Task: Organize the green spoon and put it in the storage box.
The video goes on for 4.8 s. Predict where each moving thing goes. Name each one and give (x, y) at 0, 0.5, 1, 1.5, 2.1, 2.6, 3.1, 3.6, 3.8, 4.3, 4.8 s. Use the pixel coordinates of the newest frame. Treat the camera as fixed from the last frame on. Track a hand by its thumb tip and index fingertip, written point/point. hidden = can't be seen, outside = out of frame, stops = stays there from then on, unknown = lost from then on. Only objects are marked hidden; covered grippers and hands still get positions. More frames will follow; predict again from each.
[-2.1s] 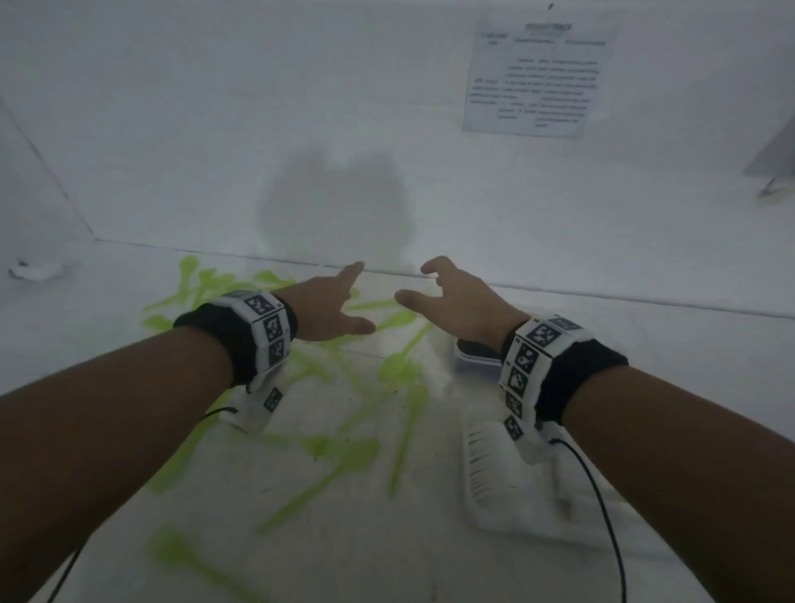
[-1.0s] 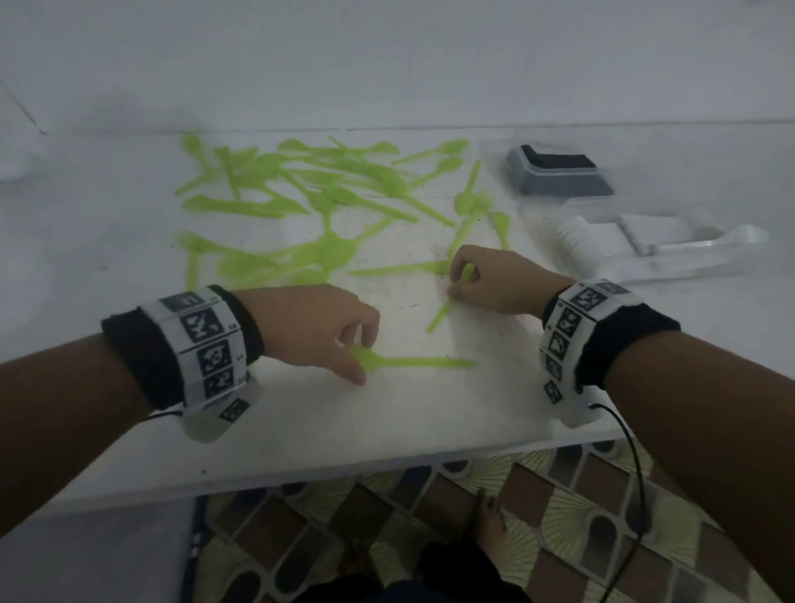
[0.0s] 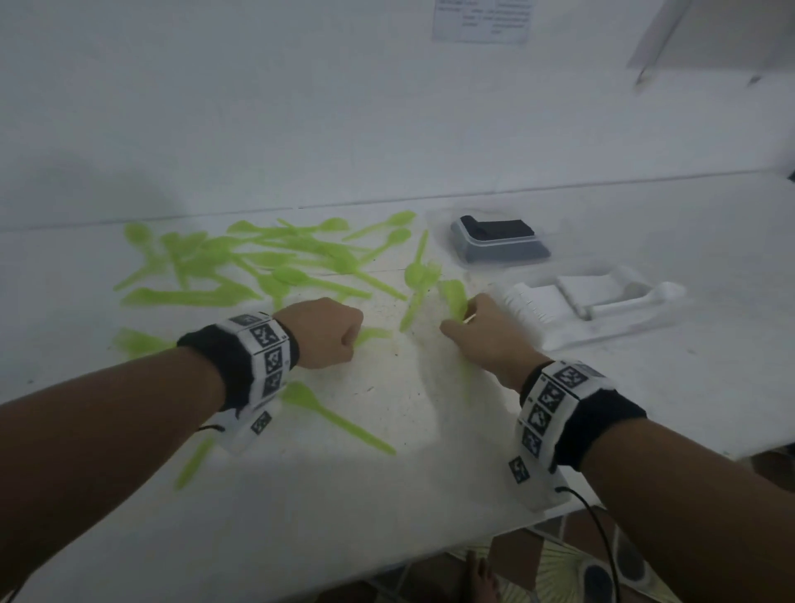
bunch of green spoons: (458, 317) (460, 295) (456, 302) (452, 297) (254, 313) (297, 319) (308, 277) (325, 299) (337, 293) (347, 282) (352, 268)
bunch of green spoons: hidden hidden hidden hidden (174, 335) (200, 365) (236, 381) (291, 413) (280, 397) (311, 325) (302, 272)
left hand: (350, 345)/(342, 344) (389, 278)/(415, 264) (384, 284)/(404, 279) (406, 239)/(412, 219) (167, 349)/(173, 341) (178, 392)/(195, 363) (244, 392)/(222, 400) (303, 414)/(316, 384) (280, 397)/(298, 381) (284, 315)/(310, 305) (299, 288)/(291, 269)
right hand: (445, 323)/(460, 318) (458, 286)/(454, 294) (455, 293)/(449, 296) (452, 286)/(450, 289) (256, 331)/(267, 334) (310, 330)/(314, 322) (304, 292)/(316, 290) (319, 307)/(328, 291) (337, 306)/(340, 293) (354, 295)/(354, 277) (358, 276)/(358, 260)

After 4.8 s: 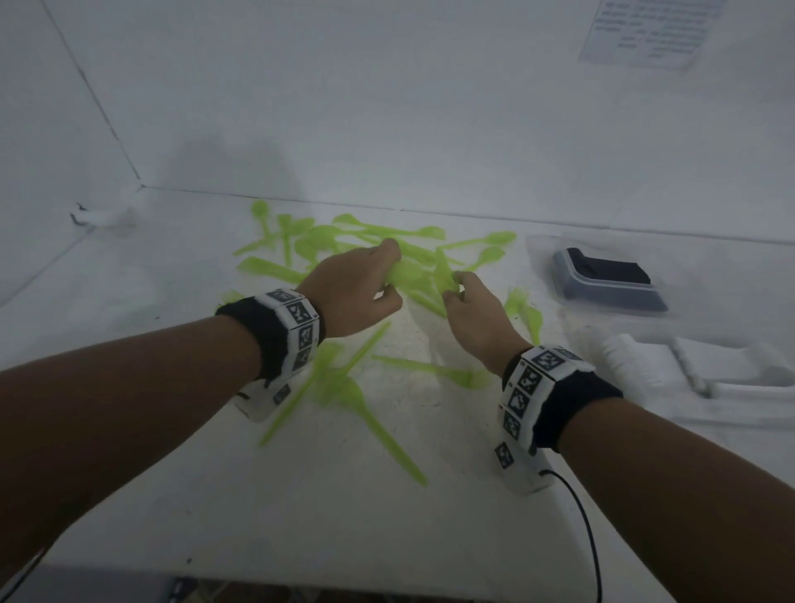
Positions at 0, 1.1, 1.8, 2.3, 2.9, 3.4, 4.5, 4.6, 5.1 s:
bunch of green spoons: (446, 279) (274, 306) (293, 253) (341, 243) (373, 238) (378, 252) (340, 234) (335, 234) (328, 273)
bunch of green spoons: (400, 274) (159, 349) (157, 341) (137, 241) (248, 214) (315, 234) (260, 223) (254, 231) (213, 247)
left hand: (394, 288)/(390, 269) (157, 364)/(139, 365) (151, 361)/(133, 359) (169, 252)/(160, 249) (266, 223)/(261, 227) (333, 257)/(304, 262) (275, 242)/(270, 248) (268, 248)/(261, 253) (225, 263)/(223, 266)
right hand: (451, 288)/(452, 272) (270, 317)/(282, 302) (289, 260)/(300, 275) (341, 245)/(345, 268) (369, 246)/(358, 263) (372, 270)/(375, 275) (348, 245)/(354, 259) (343, 245)/(350, 255) (344, 282)/(337, 272)

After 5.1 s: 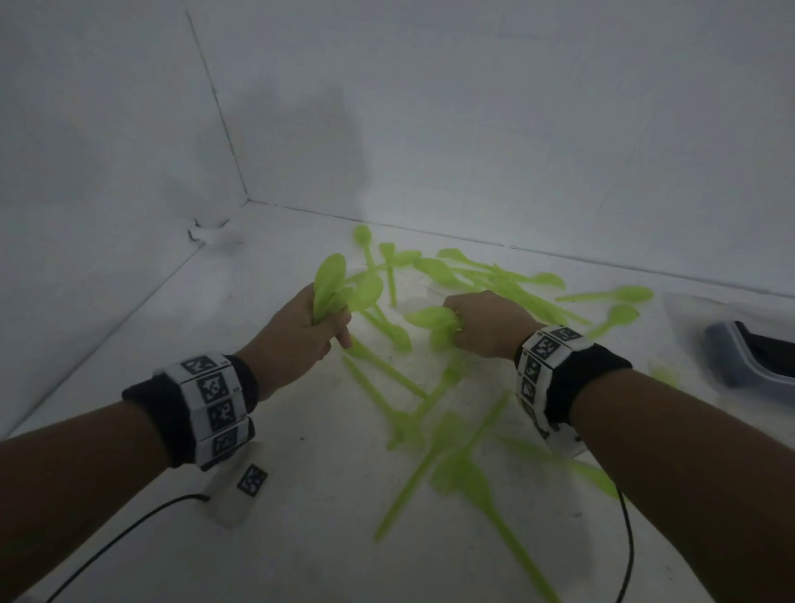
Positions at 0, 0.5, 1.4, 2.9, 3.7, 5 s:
bunch of green spoons: (439, 321) (477, 246) (748, 437) (704, 374) (689, 378) (684, 367)
bunch of green spoons: (335, 293) (340, 278) (603, 363) (638, 360) (654, 375) (567, 366)
left hand: (346, 312)/(342, 315) (349, 297)/(355, 292) (610, 382)/(604, 386) (658, 368)/(651, 382) (664, 369)/(665, 384) (572, 329)/(582, 333)
right hand: (457, 334)/(447, 320) (464, 263)/(473, 258) (694, 415)/(700, 424) (686, 344)/(680, 362) (656, 338)/(619, 347) (659, 357)/(629, 344)

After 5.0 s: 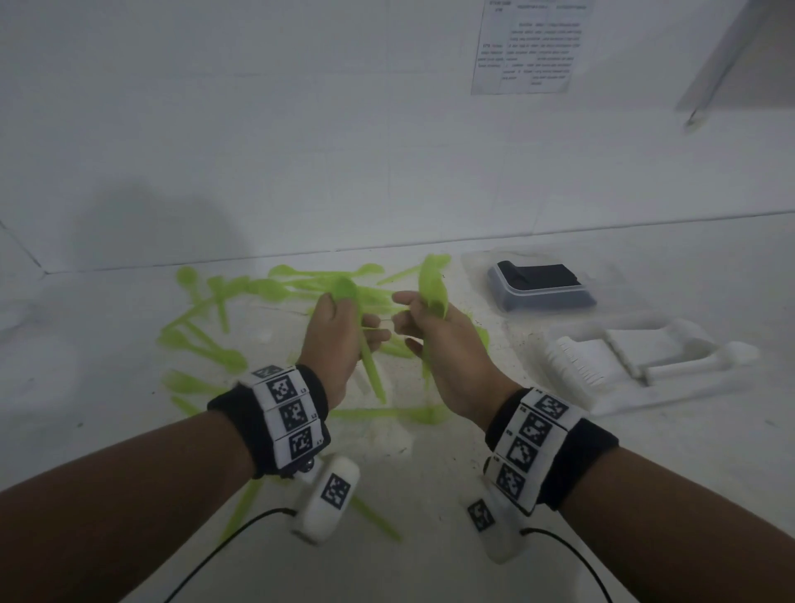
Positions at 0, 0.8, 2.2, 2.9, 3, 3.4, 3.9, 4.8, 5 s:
bunch of green spoons: (432, 305) (372, 339) (362, 346) (346, 348) (349, 349) (435, 322) (565, 271) (586, 264) (586, 266)
left hand: (350, 302)/(365, 303) (341, 289)/(361, 307) (376, 337)/(360, 276) (371, 345)/(379, 335) (377, 348)/(386, 338) (408, 332)/(429, 295) (542, 274)/(556, 243) (564, 258)/(559, 255) (567, 263)/(562, 260)
right hand: (414, 303)/(394, 300) (382, 326)/(357, 328) (373, 304)/(340, 316) (376, 345)/(373, 331) (376, 350)/(364, 335) (460, 320)/(463, 312) (596, 268)/(595, 264) (604, 262)/(602, 257) (605, 260)/(612, 253)

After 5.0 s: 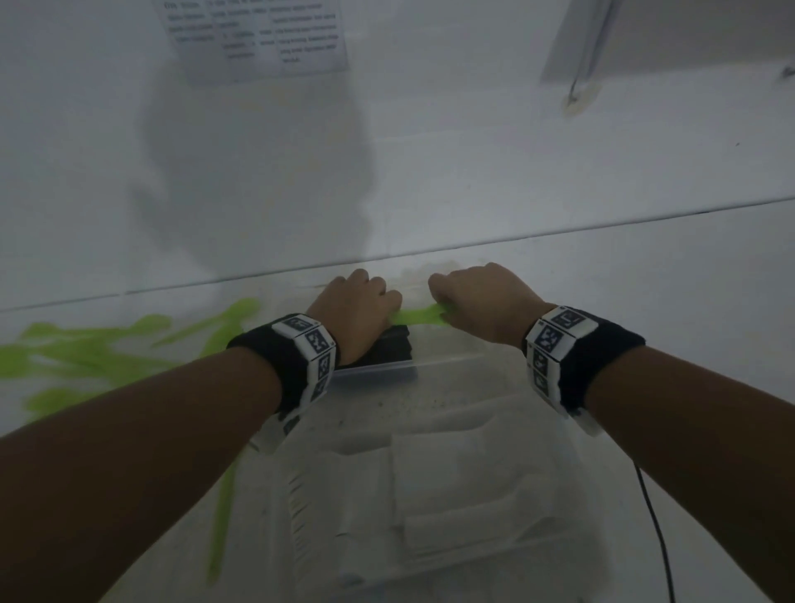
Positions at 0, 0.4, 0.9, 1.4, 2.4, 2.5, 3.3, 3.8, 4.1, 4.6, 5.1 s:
bunch of green spoons: hidden hidden hidden hidden hidden hidden hidden hidden (44, 381) (49, 351) (38, 356)
bunch of green spoons: hidden hidden hidden hidden hidden hidden hidden hidden hidden (183, 392) (208, 340)
left hand: (386, 315)/(388, 307) (398, 306)/(393, 320) (399, 307)/(394, 318) (344, 274)/(337, 278) outside outside (49, 433)/(23, 432) (10, 396)/(6, 381) (35, 373)/(49, 403) (25, 359)/(61, 357) (30, 375)/(55, 367)
right hand: (445, 306)/(451, 298) (468, 313)/(471, 307) (465, 304)/(470, 300) (392, 269)/(419, 256) (20, 492)/(73, 422) (48, 477)/(84, 421) (99, 422)/(129, 429) (155, 383)/(171, 376) (154, 386)/(179, 372) (184, 380)/(202, 359) (181, 369)/(225, 315)

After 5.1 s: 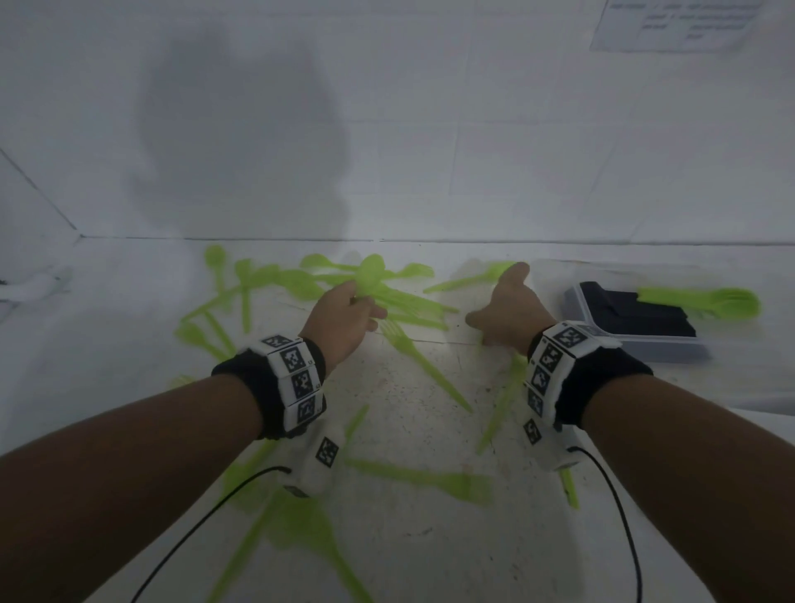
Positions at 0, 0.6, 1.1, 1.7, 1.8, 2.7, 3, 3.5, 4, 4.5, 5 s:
bunch of green spoons: (368, 281) (381, 253) (400, 301) (371, 291) (357, 287) (210, 309) (191, 323) (289, 294) (271, 266) (271, 284) (348, 301)
bunch of green spoons: (497, 292) (432, 259) (449, 262) (453, 256) (442, 256) (349, 278) (345, 275) (377, 220) (322, 292) (383, 276) (409, 240)
green plastic fork: (426, 364) (426, 364) (426, 364) (426, 364) (420, 385) (400, 396) stops
left hand: (369, 296)/(369, 294) (396, 248)/(405, 255) (397, 315)/(388, 298) (381, 308)/(355, 299) (371, 302)/(340, 292) (221, 319)/(234, 339) (203, 333)/(212, 354) (306, 302)/(300, 325) (303, 271)/(305, 272) (288, 296)/(276, 306) (337, 308)/(339, 290)
right hand: (473, 315)/(510, 272) (427, 259)/(411, 285) (454, 281)/(460, 275) (457, 282)/(470, 254) (449, 280)/(456, 263) (371, 289)/(381, 296) (367, 283)/(377, 281) (365, 235)/(370, 256) (353, 301)/(315, 267) (396, 290)/(411, 295) (413, 255)/(422, 257)

